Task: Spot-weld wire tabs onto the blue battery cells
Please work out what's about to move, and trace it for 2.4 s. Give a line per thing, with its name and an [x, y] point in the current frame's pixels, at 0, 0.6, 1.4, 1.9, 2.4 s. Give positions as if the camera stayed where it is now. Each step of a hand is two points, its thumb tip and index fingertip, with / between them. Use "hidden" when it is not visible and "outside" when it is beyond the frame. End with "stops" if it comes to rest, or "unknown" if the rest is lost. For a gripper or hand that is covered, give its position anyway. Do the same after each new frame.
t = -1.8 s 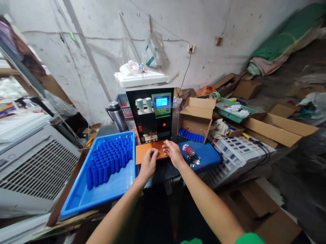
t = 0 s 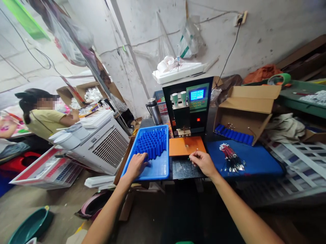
red and black wire with metal tabs: [193, 155] [201, 147] [190, 136] [187, 135] [187, 135]
blue battery cell: [146, 159] [182, 139] stops
left hand: [147, 162]/[148, 158] [186, 140]/[184, 138] [189, 140]/[188, 137] stops
right hand: [189, 156]/[191, 159] [200, 146]/[201, 150] [191, 133]/[191, 135] [187, 133]/[186, 135] [187, 133]/[186, 135]

